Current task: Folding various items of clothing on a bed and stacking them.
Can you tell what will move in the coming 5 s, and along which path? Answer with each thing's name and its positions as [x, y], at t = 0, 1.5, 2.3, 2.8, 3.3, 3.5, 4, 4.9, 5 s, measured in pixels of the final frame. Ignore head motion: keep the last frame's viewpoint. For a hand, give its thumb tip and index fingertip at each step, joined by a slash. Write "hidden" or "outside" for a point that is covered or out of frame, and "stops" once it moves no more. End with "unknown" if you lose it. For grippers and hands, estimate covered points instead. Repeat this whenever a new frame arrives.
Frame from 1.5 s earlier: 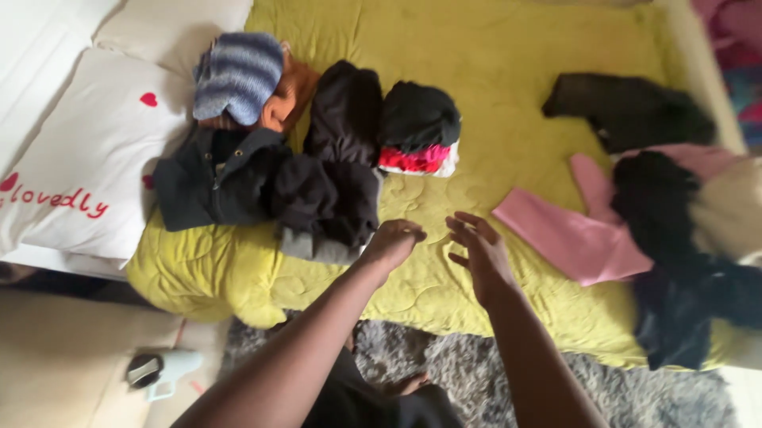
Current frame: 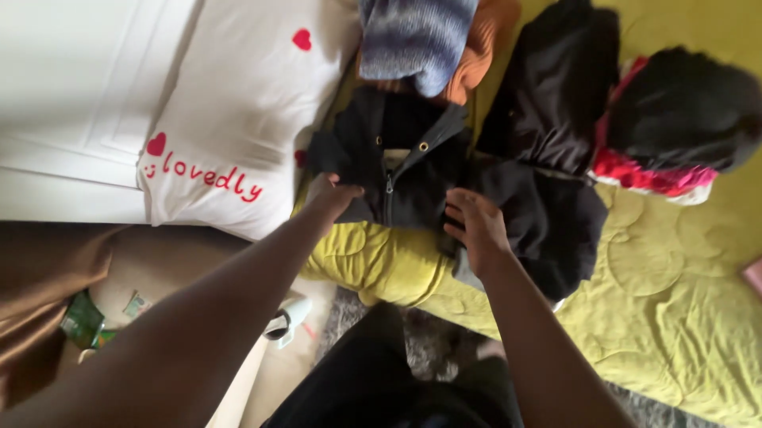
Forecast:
black zip hoodie: [393, 160] [397, 162] [492, 5] [489, 15] outside [480, 9] stops
folded black and grey clothes stack: [536, 226] [536, 226] [536, 226] [536, 226] [536, 226] [536, 226] [536, 226] [564, 239] [564, 239]
left hand: [362, 192]/[341, 179] [358, 176]/[359, 183] [397, 72]/[397, 53] [447, 41]/[411, 49] [409, 20]/[404, 26] [421, 29]/[406, 39] [405, 73]/[400, 88] [535, 216]/[513, 208] [533, 219]/[512, 212]
right hand: [457, 195]/[454, 192] [441, 178]/[440, 185] [547, 66]/[546, 53] [521, 60]/[541, 67] [507, 40]/[520, 37] [515, 42]/[525, 52] [554, 83]/[562, 85] [591, 248]/[589, 240] [590, 250]/[584, 246]

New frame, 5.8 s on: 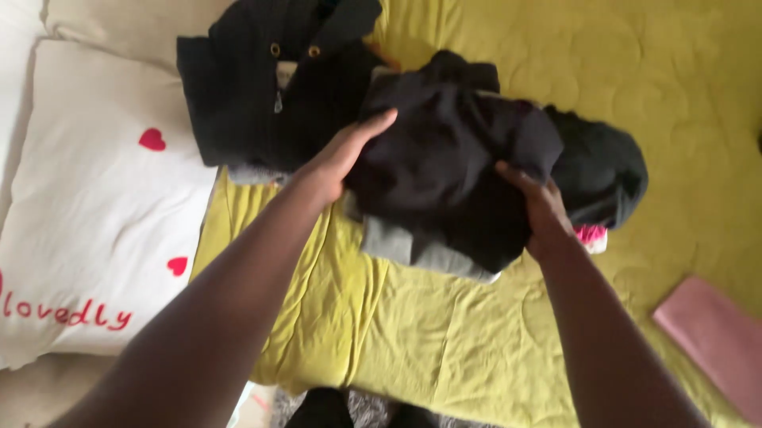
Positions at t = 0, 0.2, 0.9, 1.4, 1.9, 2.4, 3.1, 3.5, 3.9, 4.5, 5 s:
folded black and grey clothes stack: [446, 172] [452, 136] [446, 131] [475, 155] stops
left hand: [391, 116]/[397, 125] [414, 95]/[392, 110] [391, 120]/[368, 125] [418, 247]/[413, 252] [420, 394]/[418, 397] outside outside outside outside outside outside
right hand: [504, 168]/[505, 158] [493, 137]/[524, 126] [491, 156]/[519, 139] [522, 264]/[536, 241] outside/[575, 426] outside outside outside outside outside outside

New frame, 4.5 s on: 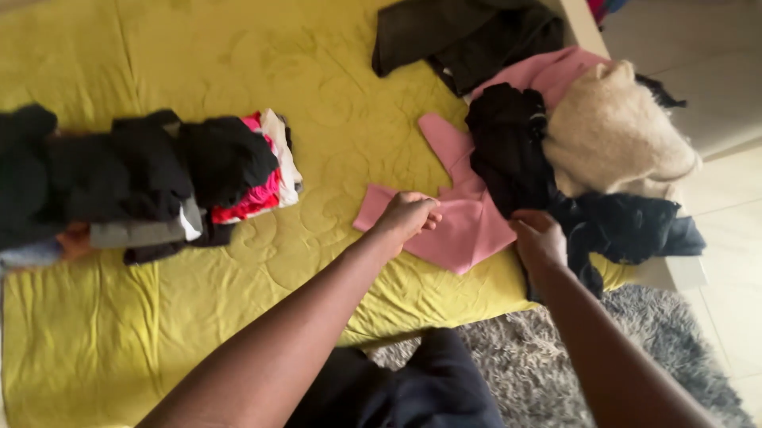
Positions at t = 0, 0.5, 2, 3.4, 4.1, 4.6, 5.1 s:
black long-sleeved top: [589, 232] [585, 223] [264, 218] [123, 353] [146, 268] [139, 282] [281, 308]
left hand: [436, 203]/[438, 208] [456, 186]/[460, 191] outside [38, 249]/[15, 177] outside outside [110, 277]/[185, 197]
right hand: [513, 224]/[517, 216] [536, 212]/[557, 186] [553, 103]/[519, 97] [128, 315]/[122, 217] [371, 202]/[390, 187] [456, 96]/[416, 102] [194, 134]/[206, 169]

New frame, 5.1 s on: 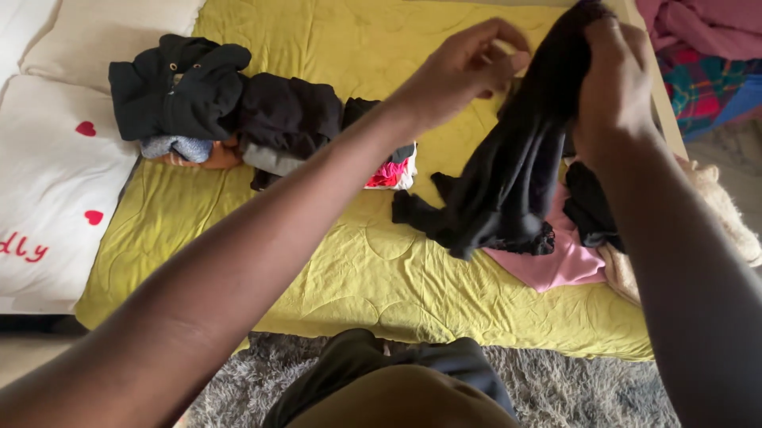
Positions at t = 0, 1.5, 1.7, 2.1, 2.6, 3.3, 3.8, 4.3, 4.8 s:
black long-sleeved top: [524, 155] [497, 116] [492, 121] [481, 133] [474, 139] [480, 149] [529, 224] [489, 230] [476, 148]
left hand: [529, 64]/[532, 65] [348, 82]/[331, 70] [348, 66]/[340, 52] [317, 68]/[333, 60] [296, 41]/[314, 33] [306, 38]/[325, 50] [476, 205]/[490, 155] [362, 233]/[375, 226] [345, 105]/[345, 120]
right hand: [593, 25]/[569, 48] [674, 121]/[689, 123] [629, 139]/[683, 132] [645, 137]/[649, 124] [595, 159]/[612, 122] [666, 102]/[639, 108] [540, 156]/[534, 165] [555, 198]/[540, 167] [607, 158]/[617, 139]

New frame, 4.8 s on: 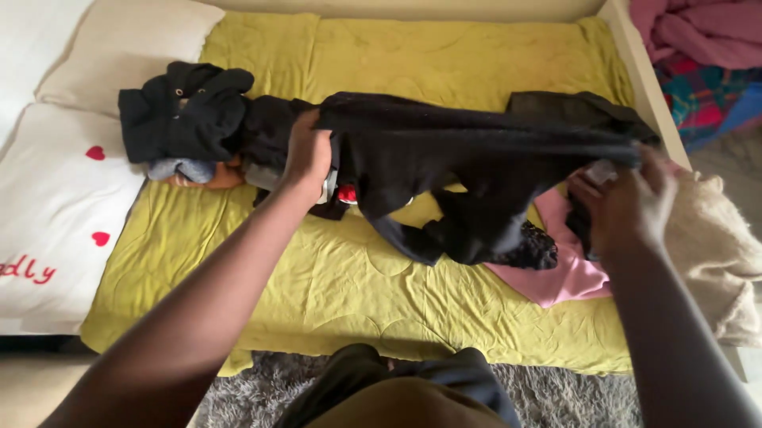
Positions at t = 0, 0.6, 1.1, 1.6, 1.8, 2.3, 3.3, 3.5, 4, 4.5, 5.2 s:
black long-sleeved top: [464, 160] [417, 287] [427, 218] [477, 200] [470, 195] [453, 181] [456, 156] [457, 157] [435, 179] [433, 168] [469, 104]
left hand: [336, 119]/[337, 133] [377, 224]/[411, 248] [349, 190]/[350, 157] [356, 261]/[367, 234] [370, 256]/[366, 234] [315, 134]/[326, 103] [282, 75]/[281, 90] [285, 92]/[288, 91] [328, 141]/[318, 116] [321, 106]/[322, 108] [453, 68]/[473, 55]
right hand: [592, 170]/[601, 152] [529, 210]/[508, 212] [526, 199]/[524, 168] [538, 183]/[564, 119] [540, 170]/[580, 105] [593, 167]/[627, 135] [638, 143]/[632, 139] [640, 112]/[620, 114] [556, 176]/[565, 172] [567, 127]/[565, 138] [478, 74]/[498, 49]

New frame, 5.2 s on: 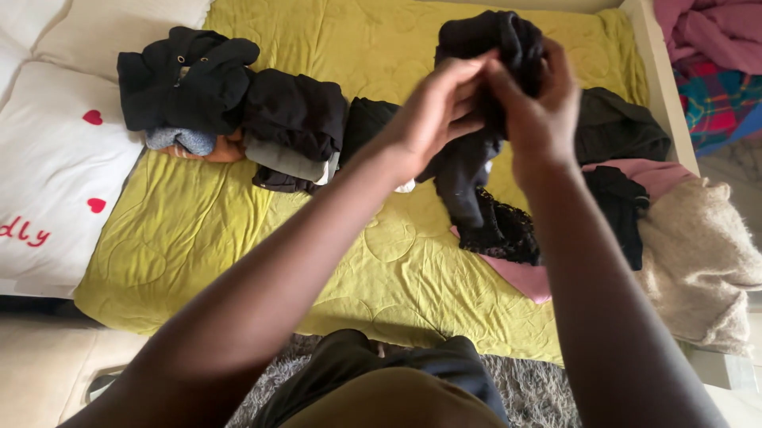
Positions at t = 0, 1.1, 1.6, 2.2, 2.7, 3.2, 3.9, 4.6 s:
black long-sleeved top: [482, 101] [440, 156] [403, 184] [444, 168] [477, 185] [449, 185] [431, 171] [413, 156]
left hand: [468, 62]/[490, 50] [376, 82]/[408, 91] [387, 123]/[410, 133] [403, 152]/[423, 162] [391, 148]/[407, 155] [444, 183]/[473, 193] [401, 190]/[424, 186] [457, 151]/[466, 126]
right hand: [494, 70]/[517, 44] [521, 88]/[509, 86] [501, 196]/[457, 151] [541, 160]/[509, 141] [533, 137]/[504, 125] [480, 85]/[458, 94] [436, 88]/[433, 100] [448, 105]/[465, 97]

